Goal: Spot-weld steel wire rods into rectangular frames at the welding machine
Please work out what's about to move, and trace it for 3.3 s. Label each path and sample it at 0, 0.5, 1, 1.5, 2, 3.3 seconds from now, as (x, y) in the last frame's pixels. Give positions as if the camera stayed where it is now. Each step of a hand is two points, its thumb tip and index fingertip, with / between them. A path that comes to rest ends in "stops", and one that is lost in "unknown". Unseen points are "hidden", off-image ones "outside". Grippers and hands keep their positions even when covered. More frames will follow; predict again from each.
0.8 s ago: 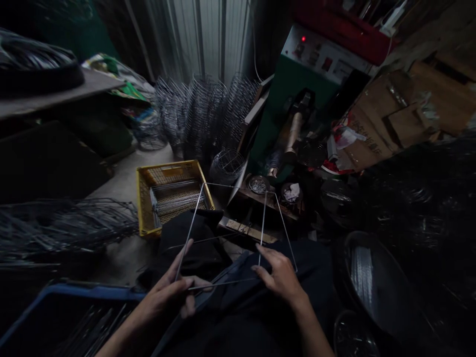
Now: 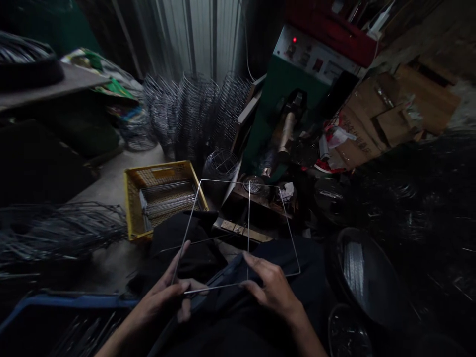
rectangular steel wire frame: (238, 234) (244, 235) (250, 235) (256, 230) (257, 227) (265, 154)
straight steel wire rod: (249, 229) (253, 231) (261, 233) (266, 229) (266, 227) hidden
left hand: (192, 280)/(185, 246) (199, 279)/(193, 244) (207, 281)/(198, 243) (210, 272)/(209, 239) (211, 271)/(210, 236) (238, 170)/(235, 154)
right hand: (245, 284)/(242, 254) (247, 294)/(246, 258) (252, 299)/(251, 262) (260, 293)/(257, 257) (257, 286)/(258, 254) unknown

